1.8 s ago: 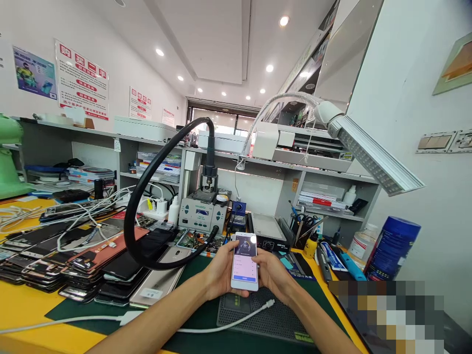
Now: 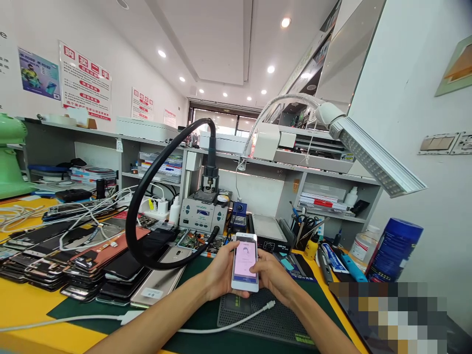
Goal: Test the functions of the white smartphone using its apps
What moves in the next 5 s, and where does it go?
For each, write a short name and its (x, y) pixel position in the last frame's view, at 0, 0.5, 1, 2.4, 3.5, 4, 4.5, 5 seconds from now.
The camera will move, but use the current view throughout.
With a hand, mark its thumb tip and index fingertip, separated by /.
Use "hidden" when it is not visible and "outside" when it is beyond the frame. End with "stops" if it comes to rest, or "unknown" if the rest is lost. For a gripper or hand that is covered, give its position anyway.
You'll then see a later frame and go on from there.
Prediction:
right hand: (251, 269)/(243, 252) (253, 249)/(244, 252) (250, 260)/(244, 252) (251, 251)/(243, 252) (250, 263)/(243, 252) (249, 261)/(243, 252) (249, 264)/(242, 251) (250, 258)/(243, 252)

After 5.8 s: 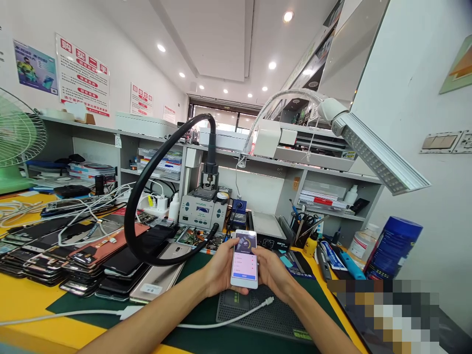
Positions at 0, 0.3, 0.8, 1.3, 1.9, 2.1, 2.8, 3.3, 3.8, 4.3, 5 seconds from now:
left hand: (241, 238)/(257, 255) (241, 238)/(257, 255) (241, 238)/(257, 255) (241, 238)/(257, 254) (242, 238)/(258, 252) (241, 238)/(257, 253) (240, 237)/(257, 253) (240, 235)/(257, 253) (239, 235)/(258, 253) (237, 234)/(257, 252) (245, 274)/(253, 255)
right hand: (251, 248)/(243, 251) (249, 255)/(243, 249) (250, 250)/(243, 249) (252, 249)/(244, 250) (249, 253)/(242, 247) (249, 256)/(242, 247) (249, 268)/(243, 248) (251, 247)/(243, 249) (241, 272)/(244, 248) (250, 259)/(244, 247) (254, 241)/(240, 246)

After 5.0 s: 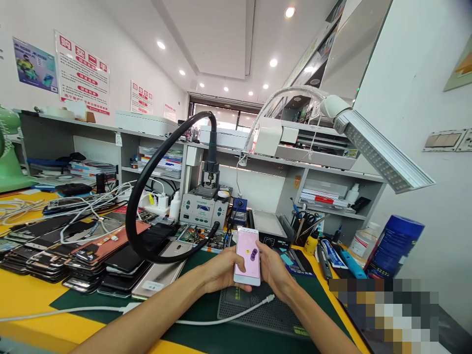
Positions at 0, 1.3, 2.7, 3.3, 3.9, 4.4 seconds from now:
left hand: (245, 272)/(254, 253) (239, 233)/(257, 249) (237, 231)/(257, 250) (238, 232)/(257, 252) (240, 233)/(258, 251) (242, 234)/(259, 251)
right hand: (255, 240)/(241, 245) (257, 241)/(246, 239) (251, 256)/(244, 247) (255, 248)/(245, 247) (255, 246)/(248, 250) (255, 244)/(246, 250)

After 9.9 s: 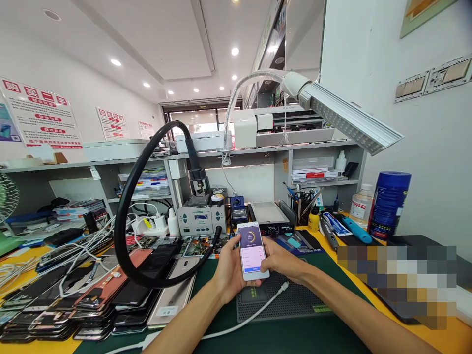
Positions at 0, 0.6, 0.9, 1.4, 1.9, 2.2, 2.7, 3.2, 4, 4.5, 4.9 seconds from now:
right hand: (262, 271)/(247, 243) (258, 259)/(248, 245) (260, 265)/(249, 245) (260, 259)/(248, 244) (255, 241)/(248, 244) (256, 236)/(249, 246) (256, 241)/(247, 241) (260, 260)/(247, 244) (259, 257)/(247, 243) (256, 235)/(248, 246) (256, 236)/(249, 246)

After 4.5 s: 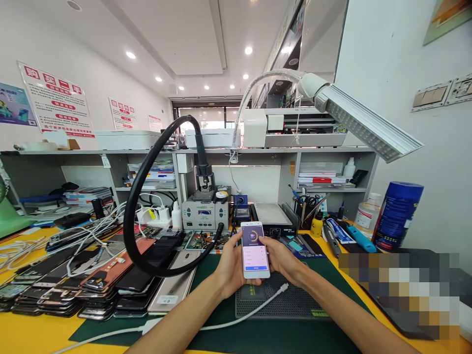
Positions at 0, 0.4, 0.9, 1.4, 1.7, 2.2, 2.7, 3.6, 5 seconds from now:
left hand: (245, 232)/(264, 244) (244, 232)/(264, 244) (244, 232)/(265, 244) (245, 231)/(265, 244) (250, 236)/(263, 247) (251, 244)/(255, 245) (253, 244)/(256, 244) (245, 232)/(264, 245) (242, 231)/(264, 244)
right hand: (259, 235)/(250, 245) (259, 235)/(251, 245) (258, 236)/(251, 245) (258, 236)/(251, 244) (258, 239)/(249, 242) (256, 240)/(248, 242) (255, 240)/(251, 243) (260, 253)/(249, 241) (259, 235)/(249, 243)

